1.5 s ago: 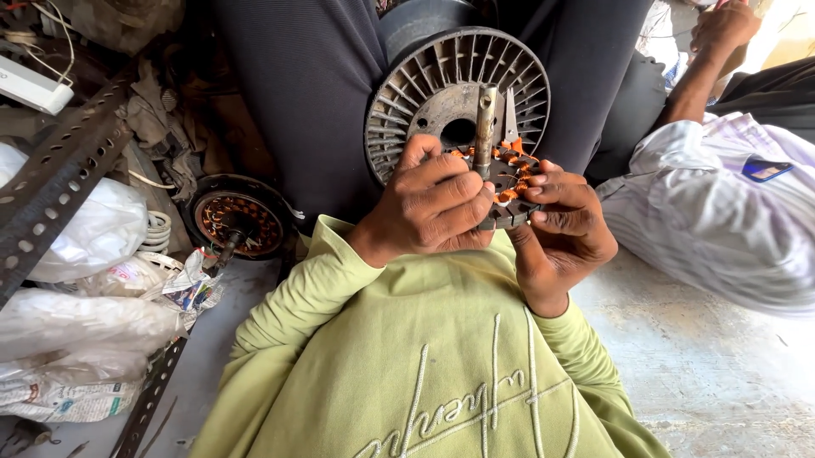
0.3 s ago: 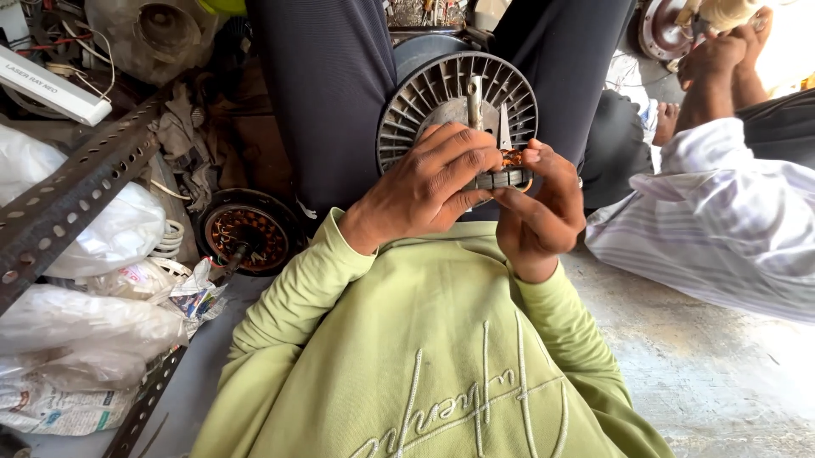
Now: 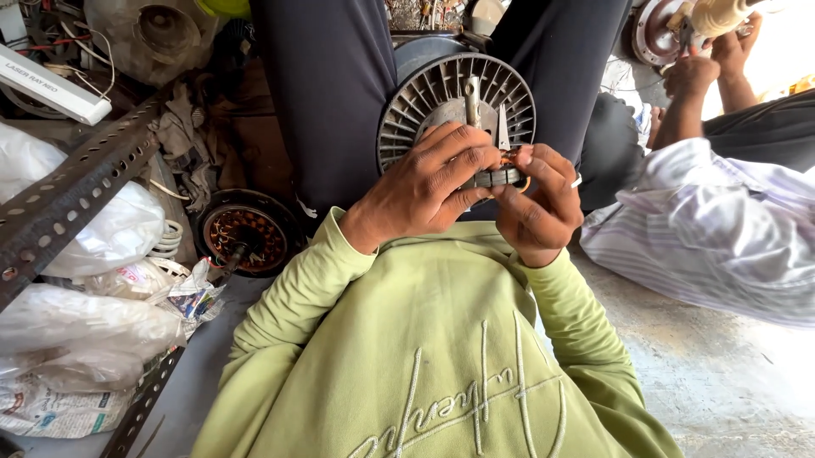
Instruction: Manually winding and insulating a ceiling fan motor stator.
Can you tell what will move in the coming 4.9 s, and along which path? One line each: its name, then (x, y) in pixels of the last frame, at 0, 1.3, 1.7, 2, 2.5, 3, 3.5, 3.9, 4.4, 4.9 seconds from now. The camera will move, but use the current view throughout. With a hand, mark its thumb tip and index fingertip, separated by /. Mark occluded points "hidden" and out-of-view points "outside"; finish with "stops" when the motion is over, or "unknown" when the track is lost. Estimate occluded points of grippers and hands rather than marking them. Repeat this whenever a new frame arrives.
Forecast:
fan stator with copper coils and steel shaft: (486, 176) (496, 149) (490, 149) (472, 148) (482, 136) (455, 158) (479, 157) (477, 150) (477, 143) (484, 143)
left hand: (492, 193)/(497, 160) (500, 162)/(481, 138) (487, 157)/(466, 134) (470, 152)/(450, 130) (480, 139)/(460, 124) (453, 159)/(435, 136) (474, 157)/(456, 132) (480, 151)/(456, 129) (477, 147)/(454, 128) (485, 150)/(461, 130)
right hand: (497, 174)/(503, 182) (507, 195)/(518, 182) (577, 49)/outside outside outside outside outside outside outside outside

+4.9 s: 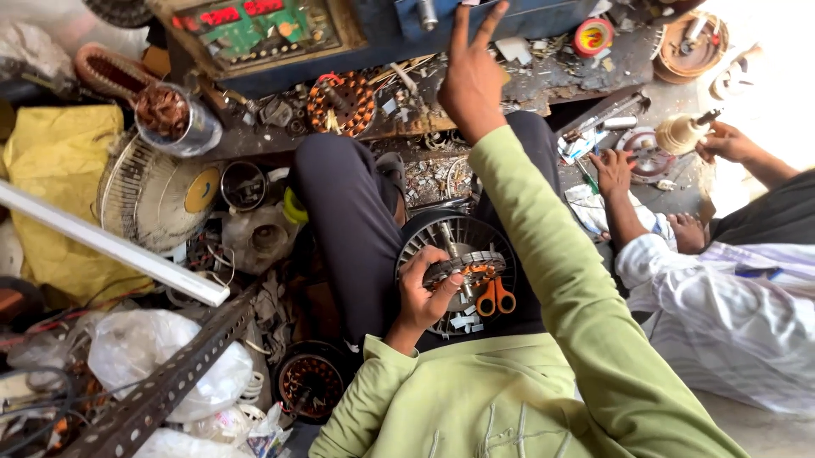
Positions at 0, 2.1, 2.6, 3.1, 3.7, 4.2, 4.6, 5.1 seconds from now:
fan stator with copper coils and steel shaft: (463, 270) hidden hidden (433, 312) (474, 276) (487, 273) (474, 291) (491, 291)
blue-handled screwdriver: hidden hidden hidden (593, 204) (577, 298) (542, 283) (603, 284) (601, 321)
blue metal machine door: (461, 10) hidden hidden outside outside outside hidden hidden
right hand: (466, 75)/outside (516, 171)/(523, 167) (533, 166)/(535, 163) (589, 201)/(593, 199) (556, 296)/(578, 289) (531, 284)/(541, 279) (595, 274)/(580, 264) (581, 319)/(573, 304)

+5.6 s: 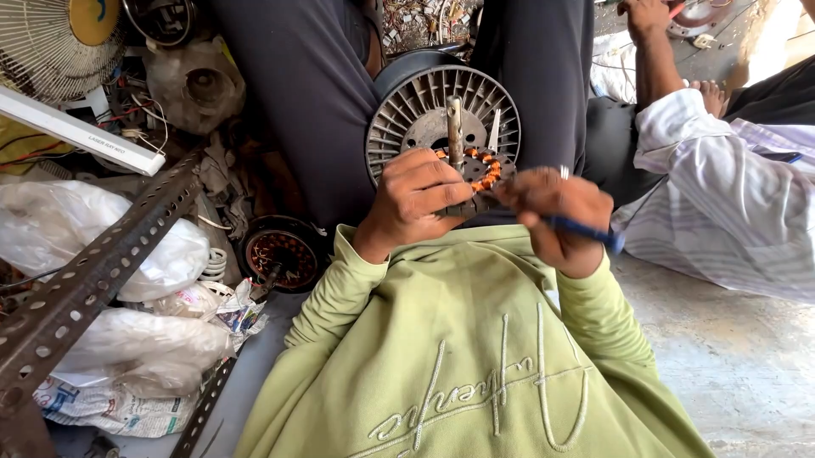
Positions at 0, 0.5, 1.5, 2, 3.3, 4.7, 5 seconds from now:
fan stator with copper coils and steel shaft: (467, 181) (461, 181) (454, 181) (459, 179) (452, 184) (425, 175) (428, 175)
blue-handled screwdriver: (550, 219) (576, 203) (564, 216) (534, 228) (522, 231) (553, 225) (536, 223)
left hand: (477, 209)/(466, 194) (477, 204)/(464, 180) (477, 202)/(457, 183) (471, 201)/(466, 189) (478, 205)/(465, 162) (457, 176)/(458, 149) (458, 177)/(456, 151)
right hand: (509, 218)/(520, 211) (570, 204)/(561, 192) (546, 215)/(542, 202) (499, 202)/(508, 205) (500, 208)/(515, 191) (534, 211)/(569, 202) (511, 210)/(542, 198)

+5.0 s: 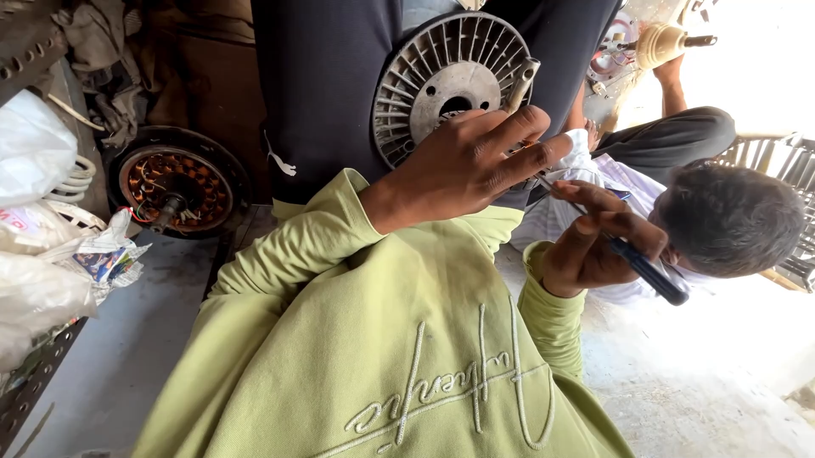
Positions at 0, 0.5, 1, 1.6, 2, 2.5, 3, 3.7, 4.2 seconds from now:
fan stator with copper coils and steel shaft: (503, 150) (515, 166) (509, 165) (509, 158) (514, 162) (527, 137) (493, 119) stops
blue-handled screwdriver: (611, 239) (631, 210) (637, 152) (643, 186) (558, 120) (531, 135) stops
left hand: (529, 164)/(569, 141) (515, 174)/(563, 165) (506, 179)/(555, 170) (509, 187)/(545, 159) (528, 182)/(532, 157) (550, 171)/(541, 106) (463, 173)/(489, 162) (473, 179)/(478, 169) (513, 205)/(499, 211)
right hand: (588, 219)/(613, 215) (615, 195)/(631, 191) (602, 147)/(621, 138) (647, 171)/(652, 162) (569, 145)/(562, 131) (573, 183)/(570, 174) (525, 197)/(536, 192) (485, 177)/(501, 169) (511, 220)/(547, 213)

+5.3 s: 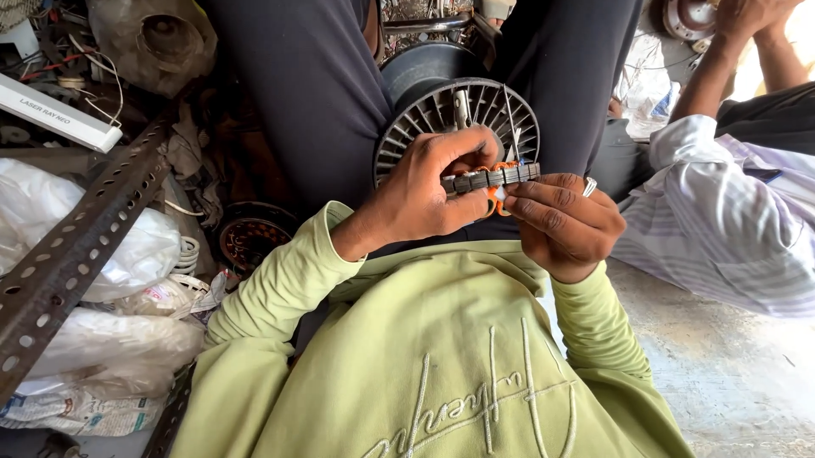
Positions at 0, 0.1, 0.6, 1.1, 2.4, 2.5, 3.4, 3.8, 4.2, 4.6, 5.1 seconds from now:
small white insulation paper piece: (500, 193) (501, 192) (502, 189) (501, 187) (508, 187) (507, 188) (498, 186) (539, 201) (529, 180) (504, 185) (502, 188)
right hand: (519, 197)/(513, 198) (518, 198)/(511, 196) (521, 193)/(518, 189) (507, 183)/(512, 188) (521, 183)/(524, 189) (519, 184)/(519, 188) (512, 184)/(506, 192) (535, 193)/(544, 195) (543, 180)/(560, 162) (514, 184)/(511, 188) (505, 192)/(511, 194)

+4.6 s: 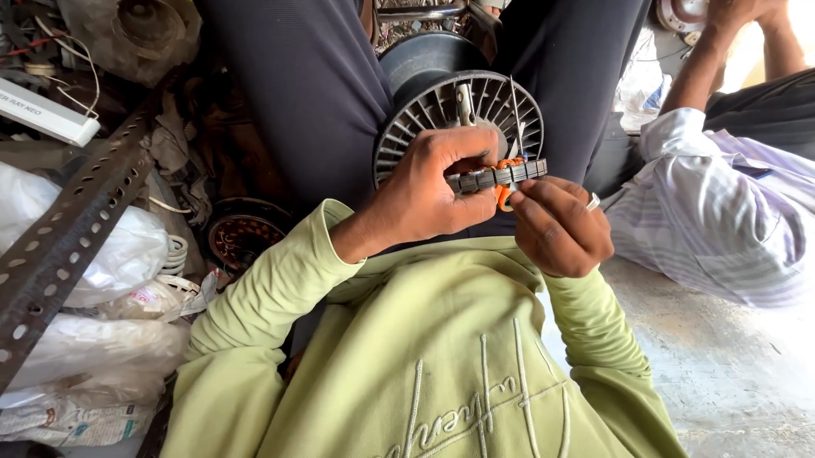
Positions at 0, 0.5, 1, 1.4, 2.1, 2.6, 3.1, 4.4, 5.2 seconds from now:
small white insulation paper piece: (513, 187) (511, 190) (519, 193) (510, 190) (506, 186) (500, 182) (495, 184) (502, 185) hidden
left hand: (491, 189)/(479, 172) (494, 192)/(481, 176) (498, 193)/(482, 175) (495, 189)/(483, 174) (490, 186)/(487, 167) (494, 182)/(484, 165) (491, 184)/(488, 158) (491, 194)/(487, 162) (500, 199)/(496, 183)
right hand: (522, 186)/(520, 191) (513, 195)/(521, 197) (528, 188)/(530, 197) (523, 189)/(521, 192) (515, 180)/(514, 180) (508, 179)/(507, 181) (510, 178)/(507, 180) (505, 184)/(505, 181) (524, 214)/(546, 213)

